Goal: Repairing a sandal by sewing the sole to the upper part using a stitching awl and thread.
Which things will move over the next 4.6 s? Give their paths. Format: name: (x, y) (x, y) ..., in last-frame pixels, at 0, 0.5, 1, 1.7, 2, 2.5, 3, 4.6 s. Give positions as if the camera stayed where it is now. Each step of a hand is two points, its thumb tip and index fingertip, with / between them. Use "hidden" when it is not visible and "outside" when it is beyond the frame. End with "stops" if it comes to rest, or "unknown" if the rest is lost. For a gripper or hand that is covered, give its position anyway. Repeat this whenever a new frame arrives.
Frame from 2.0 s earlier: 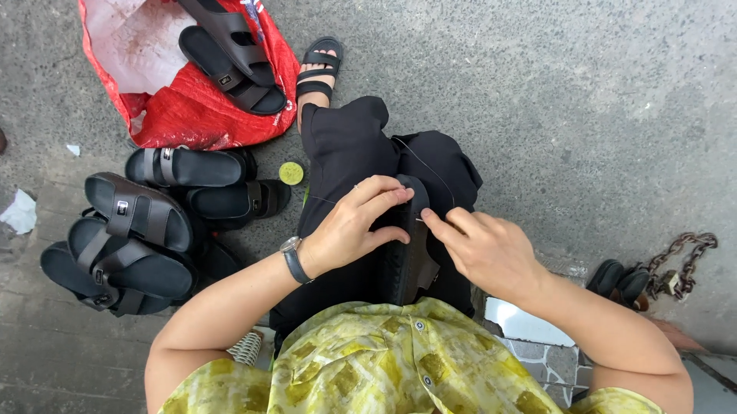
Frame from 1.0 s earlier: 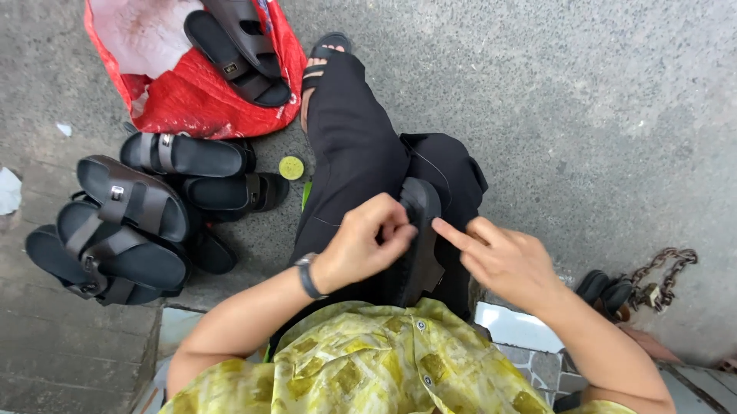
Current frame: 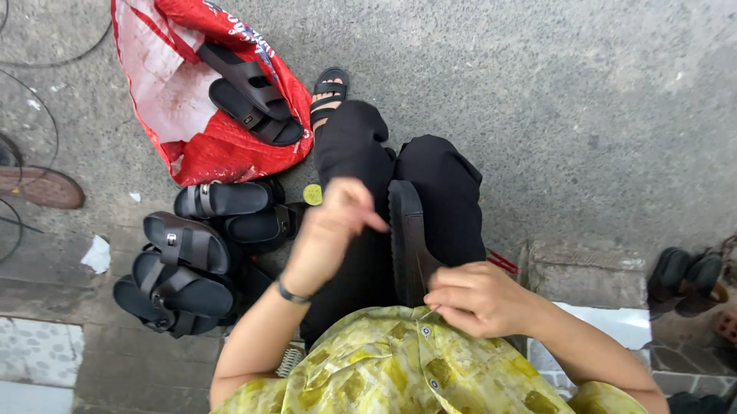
wooden-handled stitching awl: (435, 310) (487, 256) (512, 233) (577, 253) hidden hidden hidden hidden
red thread snips: (501, 261) (501, 261) (507, 253) (557, 232) (458, 223) (451, 219) (410, 234) (554, 252)
thin black sewing thread: (388, 228) (388, 222) (383, 214) (397, 206) (414, 214) (396, 211) hidden hidden
left hand: (345, 209)/(370, 222) (402, 241)/(379, 226) (306, 199)/(285, 168) (412, 215)/(417, 208) (433, 216)/(428, 217) (403, 201)/(398, 192) (388, 232)/(383, 234) (245, 220)/(186, 208)
right hand: (442, 299)/(429, 302) (475, 276)/(461, 276) (500, 249)/(514, 233) (556, 249)/(554, 221) (451, 228)/(450, 206) (446, 221)/(443, 203) (427, 212)/(423, 205) (548, 262)/(555, 245)

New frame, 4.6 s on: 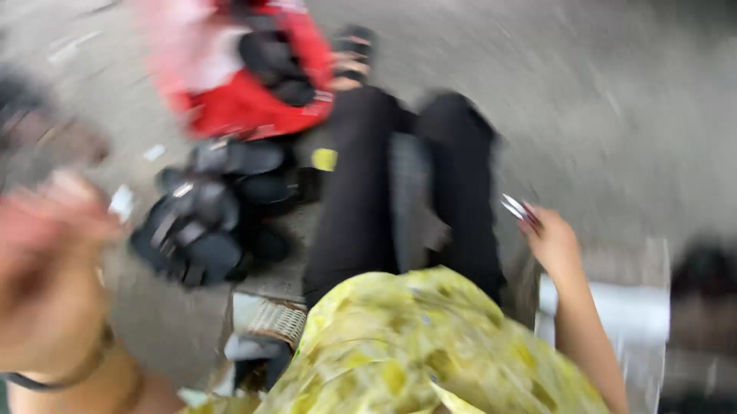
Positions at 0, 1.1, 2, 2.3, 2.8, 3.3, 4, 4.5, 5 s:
brown sandal with black sole: (415, 205) (360, 203) (384, 241) (379, 141) (366, 172) (369, 159) stops
wooden-handled stitching awl: hidden hidden (414, 235) (417, 225) (405, 207) (407, 229) (403, 247) (386, 249) (376, 259)
red thread snips: (522, 213) (471, 188) stops
left hand: (178, 220)/(107, 215) (372, 150)/(354, 119) (338, 246)/(353, 210) (363, 244)/(334, 179) (373, 247)/(339, 195) (383, 261)/(355, 194) (382, 265)/(354, 199) (373, 262)/(350, 209) (368, 248)/(353, 222)
right hand: (519, 223)/(524, 206) (482, 178)/(489, 154) (382, 239)/(360, 222) (394, 211)/(387, 176) (381, 193)/(374, 164) (415, 243)/(398, 217) (407, 247)/(377, 234) (390, 253)/(376, 225) (370, 268)/(362, 246)

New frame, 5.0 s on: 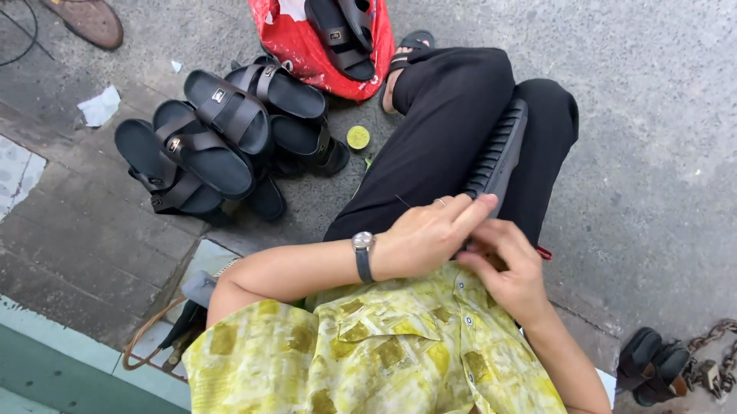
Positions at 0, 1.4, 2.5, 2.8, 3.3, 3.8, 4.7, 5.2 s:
wooden-handled stitching awl: (474, 248) (482, 240) hidden hidden hidden (495, 245) (467, 237) (489, 245)
thin black sewing thread: (405, 204) (440, 225) (431, 219) (433, 222) (425, 227) (383, 197) stops
left hand: (466, 236)/(482, 204) (433, 237)/(445, 217) (272, 64)/(287, 58) (216, 48)/(235, 48) (198, 50)/(196, 23) (461, 255)/(475, 191) (458, 252)/(472, 196) (456, 251)/(469, 200)
right hand: (462, 254)/(467, 231) (492, 253)/(483, 231) (675, 243)/(681, 231) (680, 252)/(679, 251) (667, 247)/(676, 241) (499, 254)/(478, 227) (470, 245)/(462, 231) (486, 254)/(470, 232)

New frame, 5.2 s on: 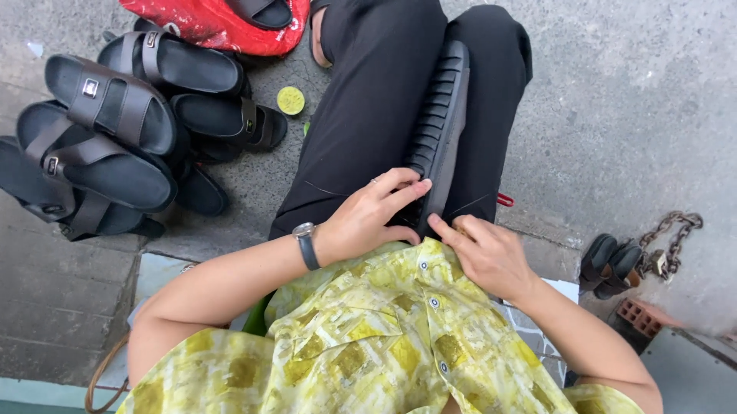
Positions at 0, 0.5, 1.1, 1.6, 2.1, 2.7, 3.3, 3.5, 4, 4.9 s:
wooden-handled stitching awl: (454, 229) (437, 230) (433, 224) (429, 219) (456, 220) (488, 222) (479, 226) (484, 227) (490, 232) (463, 264)
thin black sewing thread: (330, 192) (321, 214) (401, 214) (404, 213) (436, 216) (451, 213) (452, 216) (445, 216) (443, 233) (388, 180)
left hand: (420, 243)/(426, 185) (410, 246)/(417, 247) (405, 233)/(403, 203) (402, 226)/(401, 206) (439, 226)/(439, 223) (442, 191)/(453, 169) (468, 224)/(461, 222) (449, 218)/(449, 216) (453, 241)/(441, 234) (419, 159)/(432, 193)
right hand: (452, 238)/(433, 218) (435, 237)/(435, 221) (445, 230)/(423, 211) (427, 230)/(430, 210) (447, 260)/(441, 224) (463, 222)/(467, 202) (459, 224)/(459, 221) (460, 225)/(459, 222) (459, 232)/(462, 209) (448, 257)/(435, 251)

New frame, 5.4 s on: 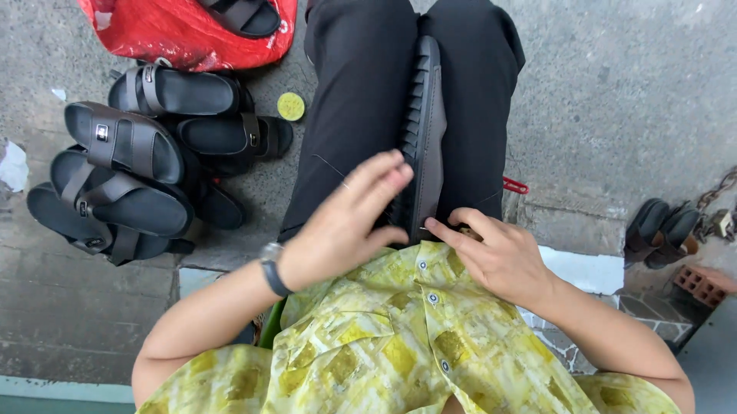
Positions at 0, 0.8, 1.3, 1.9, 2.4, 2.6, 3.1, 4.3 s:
wooden-handled stitching awl: (468, 233) hidden hidden hidden (472, 262) (463, 248) (460, 232) hidden
thin black sewing thread: (330, 167) (316, 188) (309, 198) (328, 209) (306, 212) (310, 199) (322, 165) (318, 206)
left hand: (408, 237)/(411, 167) (412, 246)/(398, 209) (393, 241)/(390, 217) (422, 245)/(409, 256) (402, 232)/(414, 247) (390, 114)/(413, 154) (408, 248)/(407, 169) (424, 235)/(431, 232)
right hand: (459, 241)/(429, 222) (434, 242)/(426, 219) (448, 232)/(440, 227) (472, 246)/(468, 244) (451, 261)/(437, 247) (442, 246)/(432, 243) (458, 240)/(429, 217) (470, 258)/(449, 242)

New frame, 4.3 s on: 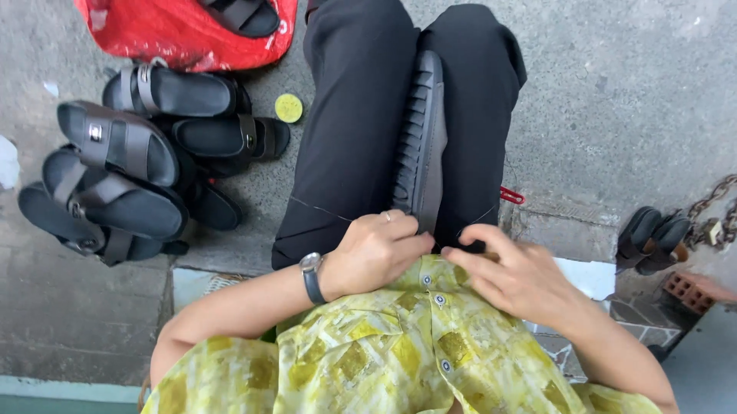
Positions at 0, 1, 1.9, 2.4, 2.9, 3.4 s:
wooden-handled stitching awl: hidden hidden (431, 231) (466, 242) (445, 251) hidden
thin black sewing thread: (325, 212) hidden hidden (310, 208) (330, 205) (454, 230)
left hand: (429, 243)/(436, 240) (402, 131)/(426, 170) (416, 253)/(411, 186) (400, 237)/(401, 222) (422, 252)/(411, 260) (424, 252)/(411, 259)
right hand: (472, 266)/(452, 249) (446, 255)/(433, 252) (435, 238)/(427, 222) (456, 246)/(427, 224) (458, 257)/(446, 248) (560, 215)/(572, 221)

